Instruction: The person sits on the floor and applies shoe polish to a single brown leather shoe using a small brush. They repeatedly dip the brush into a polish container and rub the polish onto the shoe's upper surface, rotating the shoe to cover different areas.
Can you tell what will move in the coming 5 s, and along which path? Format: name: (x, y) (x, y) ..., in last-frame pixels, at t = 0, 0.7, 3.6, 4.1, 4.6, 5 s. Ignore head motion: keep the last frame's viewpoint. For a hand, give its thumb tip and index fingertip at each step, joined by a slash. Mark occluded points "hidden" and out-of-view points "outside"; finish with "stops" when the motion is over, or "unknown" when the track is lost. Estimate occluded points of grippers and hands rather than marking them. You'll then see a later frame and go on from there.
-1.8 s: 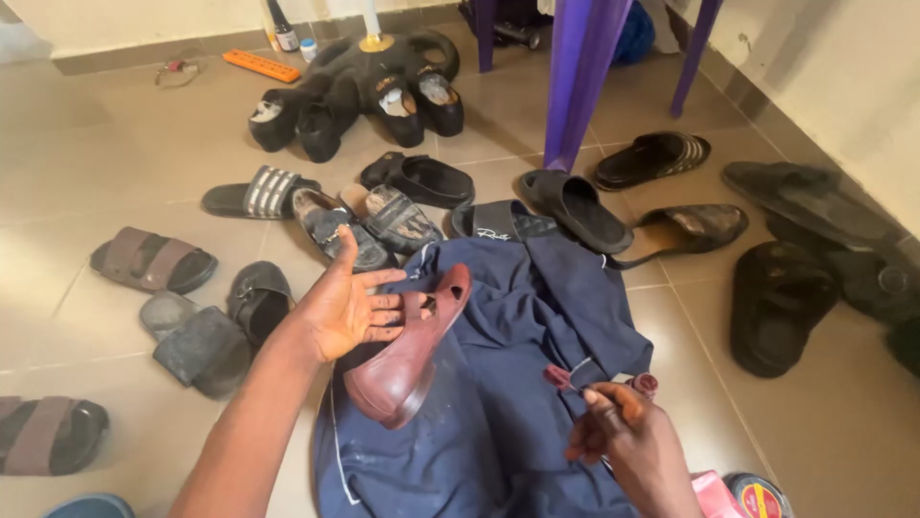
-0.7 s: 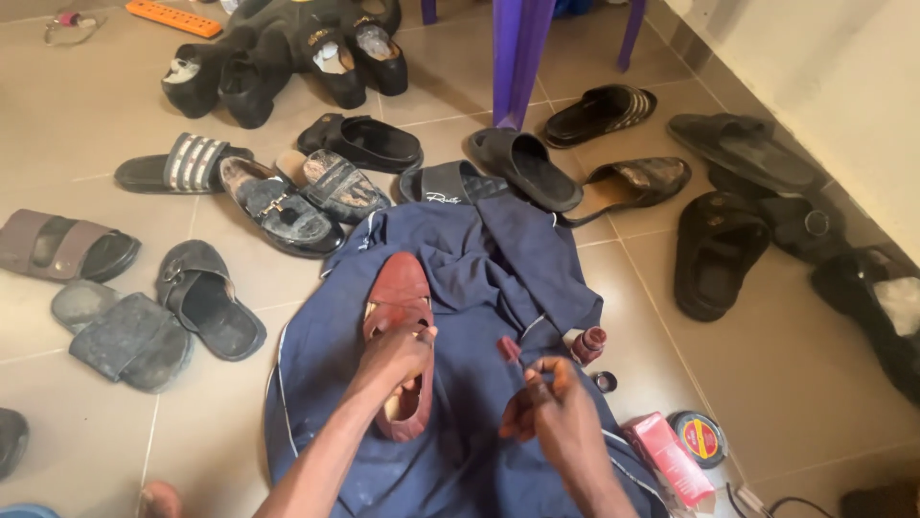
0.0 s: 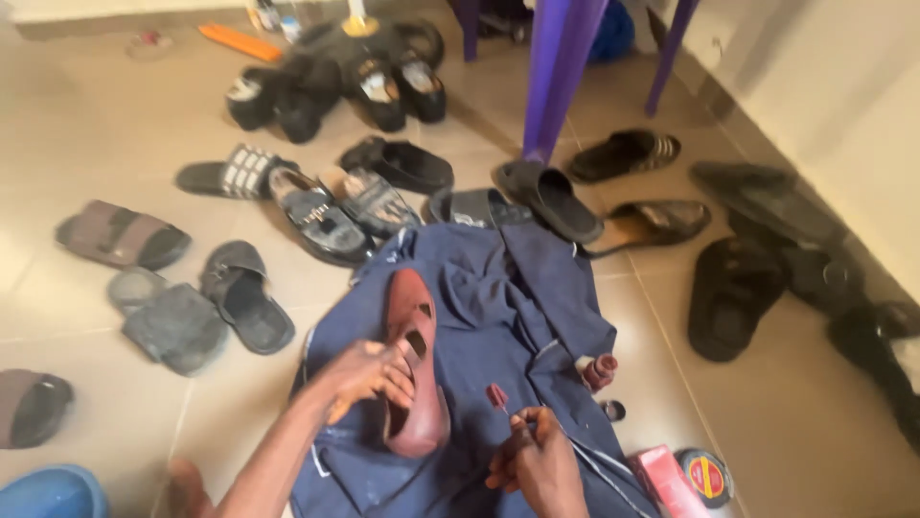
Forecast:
reddish-brown leather shoe: (413, 363) (404, 320) (113, 291) (283, 294) (359, 331) (369, 334)
small wire-handled polish dauber brush: (499, 397) (501, 335) hidden (556, 271) (518, 304) (512, 356)
left hand: (416, 351)/(415, 380) (417, 312)/(394, 308) (220, 275)/(221, 260) (304, 302)/(310, 291) (355, 317)/(362, 314) (356, 323)/(360, 323)
right hand: (515, 412)/(512, 424) (519, 344)/(522, 352) unknown

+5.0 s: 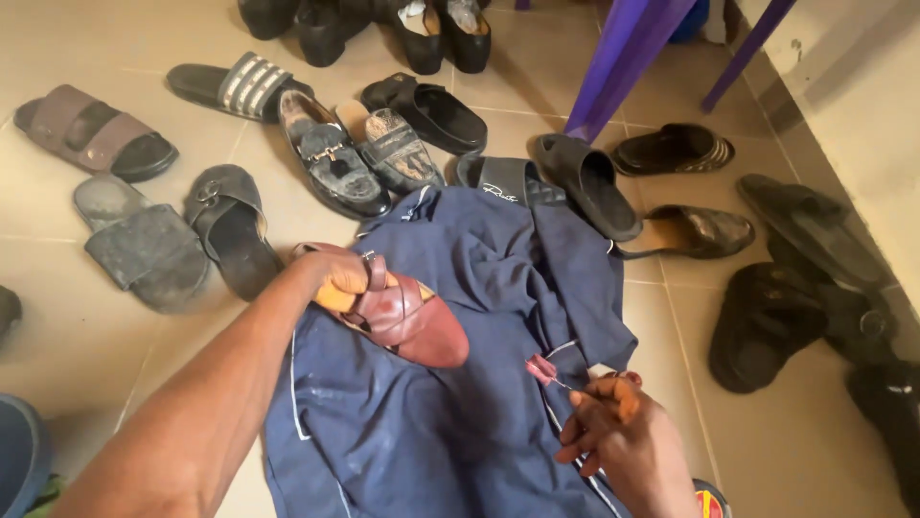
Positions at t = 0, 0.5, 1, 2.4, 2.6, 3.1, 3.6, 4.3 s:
reddish-brown leather shoe: (388, 307) (380, 332) (465, 353) (509, 382) stops
small wire-handled polish dauber brush: (545, 371) (537, 370) (653, 357) (651, 359) (662, 362) (664, 389) (690, 362) (678, 380)
left hand: (374, 290)/(377, 290) (375, 306)/(368, 309) (446, 328)/(482, 331) (657, 399)/(669, 388) (663, 405)/(675, 397) (675, 423)/(691, 422) (634, 378)/(638, 392) (615, 386)/(612, 389)
right hand: (575, 387)/(576, 396) (554, 400)/(561, 413) (698, 413)/(686, 413) (661, 419)/(641, 412) (669, 427)/(652, 419) (694, 460)/(697, 432) (744, 391)/(740, 384) (714, 384)/(710, 379)

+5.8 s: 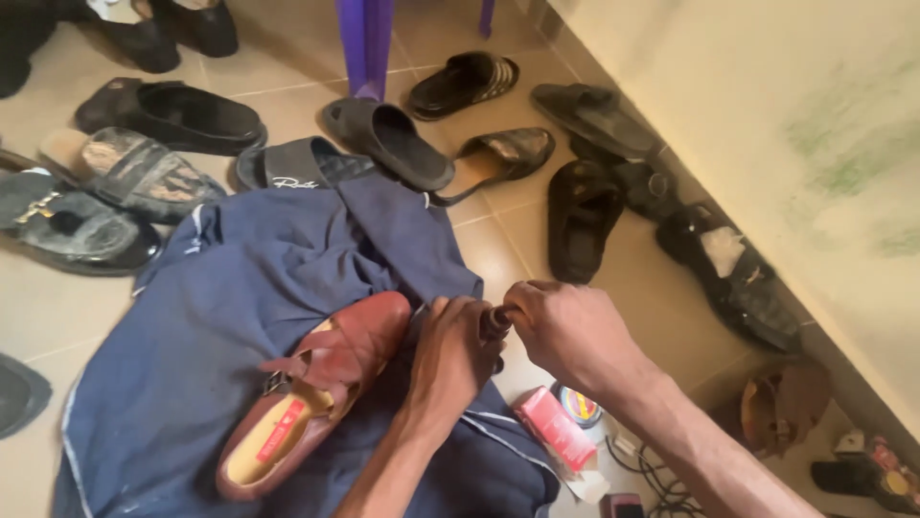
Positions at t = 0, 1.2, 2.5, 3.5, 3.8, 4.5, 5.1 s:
reddish-brown leather shoe: (315, 391) (315, 391) (315, 391) (325, 372) (333, 368) (345, 359) (335, 364)
small wire-handled polish dauber brush: (499, 315) (504, 321) (480, 321) (473, 318) (476, 321) (476, 318) (380, 330)
left hand: (499, 337)/(492, 316) (498, 355)/(491, 330) (460, 351)/(451, 309) (293, 344)/(331, 331) (286, 322)/(340, 322) (265, 316)/(366, 295) (210, 347)/(359, 296)
right hand: (512, 310)/(514, 311) (519, 320)/(516, 317) (508, 324)/(511, 317) (497, 323)/(502, 316) (500, 322)/(505, 315) (514, 314)/(517, 308) (457, 357)/(455, 354)

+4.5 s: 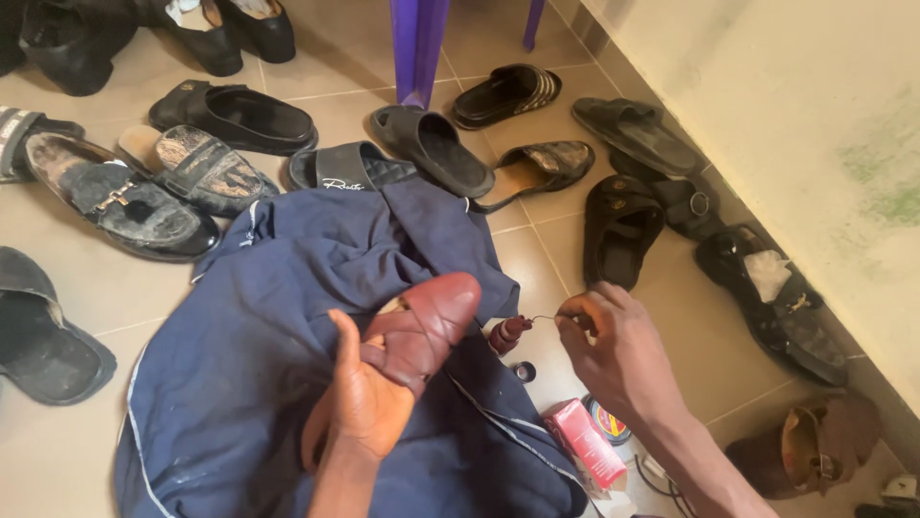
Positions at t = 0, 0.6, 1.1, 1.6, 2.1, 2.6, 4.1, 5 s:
reddish-brown leather shoe: (402, 353) (407, 349) (400, 349) (390, 352) (394, 346) (379, 345) (373, 334) (361, 345)
small wire-handled polish dauber brush: (523, 324) (432, 329) (428, 324) (431, 318) (433, 312) (422, 335) (399, 370) (404, 307)
left hand: (332, 309)/(418, 296) (291, 331)/(420, 295) (276, 331)/(413, 302) (257, 335)/(424, 283) (259, 332)/(416, 286) (242, 333)/(392, 306) (201, 340)/(378, 279) (193, 339)/(393, 279)
right hand: (562, 321)/(564, 316) (505, 359)/(502, 357) (502, 368)/(494, 355) (482, 361)/(488, 347) (481, 353)/(489, 340) (469, 378)/(474, 357) (464, 402)/(459, 379) (455, 362)/(454, 337)

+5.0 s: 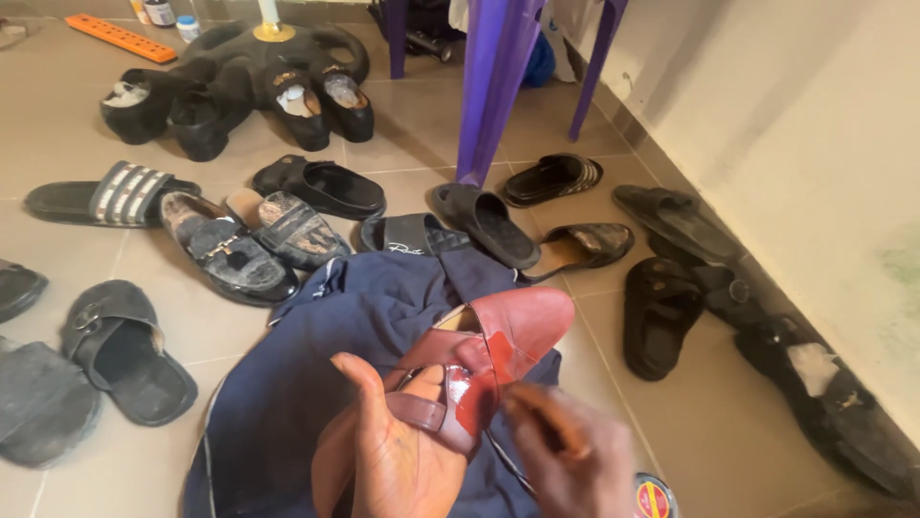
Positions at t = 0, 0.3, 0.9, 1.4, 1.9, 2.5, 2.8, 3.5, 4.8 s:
reddish-brown leather shoe: (453, 380) (451, 378) hidden hidden (407, 405) (403, 409) (407, 408) (422, 400) (401, 396)
small wire-handled polish dauber brush: (476, 357) (474, 354) (484, 343) (466, 354) (455, 370) (460, 377) (488, 352) (501, 356) (545, 322)
right hand: (517, 409)/(517, 387) (517, 405)/(517, 381) (511, 402)/(513, 383) (508, 406)/(510, 380) (514, 414)/(510, 385) (519, 422)/(512, 387) (542, 393)/(537, 364) (562, 396)/(554, 365) (595, 365)/(588, 352)

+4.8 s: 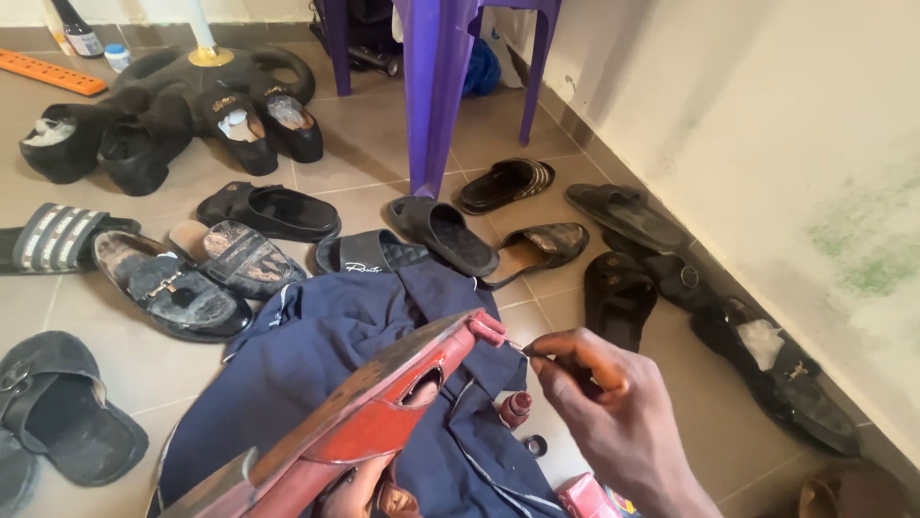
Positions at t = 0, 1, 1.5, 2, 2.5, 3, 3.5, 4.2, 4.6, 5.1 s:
reddish-brown leather shoe: (342, 426) (338, 426) (340, 426) (324, 436) (340, 435) (340, 437) (349, 438) (355, 439) stops
small wire-handled polish dauber brush: (490, 331) (466, 358) (495, 339) (500, 343) (519, 345) (523, 350) (514, 356) (510, 360) (499, 365) (469, 365)
left hand: (438, 421)/(451, 373) (444, 434)/(457, 383) (443, 439)/(457, 388) (441, 446)/(457, 392) (396, 492)/(416, 424) (390, 476)/(419, 415) (395, 475)/(424, 416) (409, 479)/(438, 414) (413, 490)/(441, 422) (420, 506)/(459, 417)
right hand: (542, 371)/(536, 357) (533, 394)/(526, 368) (552, 383)/(547, 354) (554, 354)/(556, 336) (567, 348)/(565, 338) (566, 357)/(563, 348) (561, 369)/(560, 351) (558, 367)/(550, 348) (554, 367)/(548, 346) (536, 373)/(524, 345)

